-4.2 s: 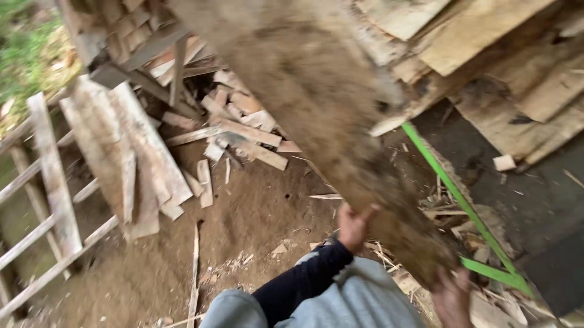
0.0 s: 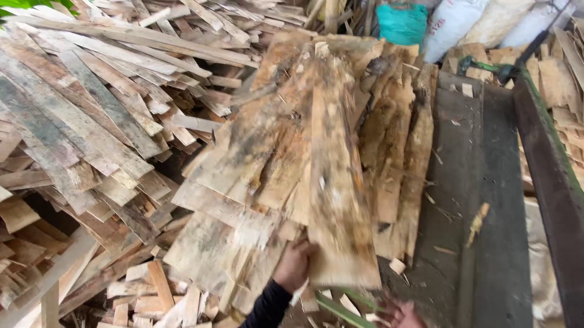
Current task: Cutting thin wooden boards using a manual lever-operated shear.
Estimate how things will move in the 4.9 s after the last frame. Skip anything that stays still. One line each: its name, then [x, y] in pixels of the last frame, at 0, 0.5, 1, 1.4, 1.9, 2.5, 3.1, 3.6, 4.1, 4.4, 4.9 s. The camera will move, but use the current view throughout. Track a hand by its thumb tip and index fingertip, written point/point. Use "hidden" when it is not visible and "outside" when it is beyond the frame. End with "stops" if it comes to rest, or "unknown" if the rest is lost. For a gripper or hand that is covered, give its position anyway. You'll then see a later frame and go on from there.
long stained thin wooden board: [336, 173] [378, 222] [476, 225] [502, 270] [513, 262] [490, 255] [498, 248] [486, 234] [482, 239] [498, 244] [472, 240]
green shear blade lever with black handle: [552, 178] [552, 178] [552, 178] [552, 178] [552, 178] [552, 178] outside outside outside [554, 270] [575, 266]
left hand: [313, 242]/[317, 236] [381, 309]/[364, 280] outside outside outside outside outside [447, 325]/[451, 316] [455, 319]/[451, 302] [468, 319]/[458, 296] outside/[421, 323]

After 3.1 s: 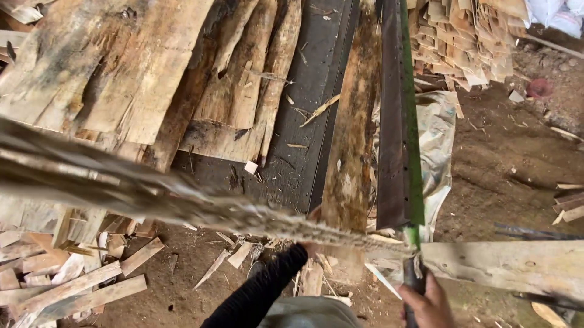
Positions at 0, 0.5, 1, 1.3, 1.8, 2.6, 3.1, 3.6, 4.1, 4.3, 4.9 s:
long stained thin wooden board: [352, 141] [354, 131] [353, 136] [364, 139] [336, 138] [319, 138] [291, 157] [266, 175] [199, 182] [186, 170] [217, 136]
green shear blade lever with black handle: [400, 132] [396, 130] [404, 137] [389, 152] [392, 143] [399, 146] [414, 157] [414, 157] [414, 157] [414, 157] [398, 154]
left hand: [332, 242]/[328, 226] [319, 211]/[326, 204] [328, 206]/[328, 193] [337, 204]/[333, 188] [302, 226]/[295, 213] [272, 238]/[275, 208] unknown
right hand: [397, 285]/[409, 268] [387, 277]/[400, 267] [400, 278]/[415, 272] [356, 276]/[368, 271] [378, 282]/[389, 283] [375, 289]/[403, 271] [307, 277]/[321, 252] [259, 202]/[258, 203] [286, 255]/[277, 250] [402, 275]/[377, 269] [383, 274]/[399, 264]

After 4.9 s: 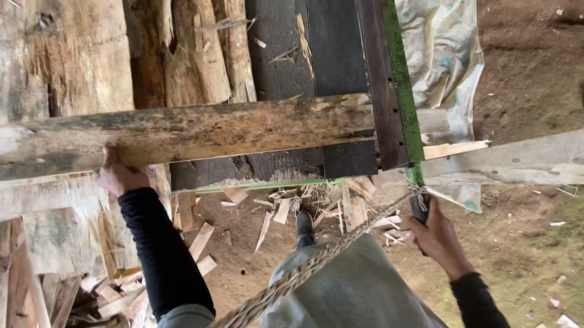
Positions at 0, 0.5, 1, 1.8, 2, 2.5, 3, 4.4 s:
long stained thin wooden board: [178, 135] [186, 134] [139, 129] [304, 88] [326, 91] [326, 53] [335, 44] [333, 65]
green shear blade lever with black handle: [388, 77] [381, 86] [410, 78] [410, 78] [410, 78] [410, 78] [394, 76] [402, 77]
left hand: [104, 146]/[109, 150] [121, 148]/[128, 144] [118, 143]/[112, 137] [295, 175]/[272, 156] [322, 211]/[328, 200] [338, 183]/[326, 158] [337, 161]/[319, 134] [337, 166]/[333, 165]
right hand: [408, 218]/[425, 200] [391, 220]/[398, 213] [417, 239]/[436, 216] [344, 234]/[348, 215] [339, 213]/[339, 206] [459, 208]/[428, 196] [411, 226]/[425, 208] [411, 228]/[421, 217]

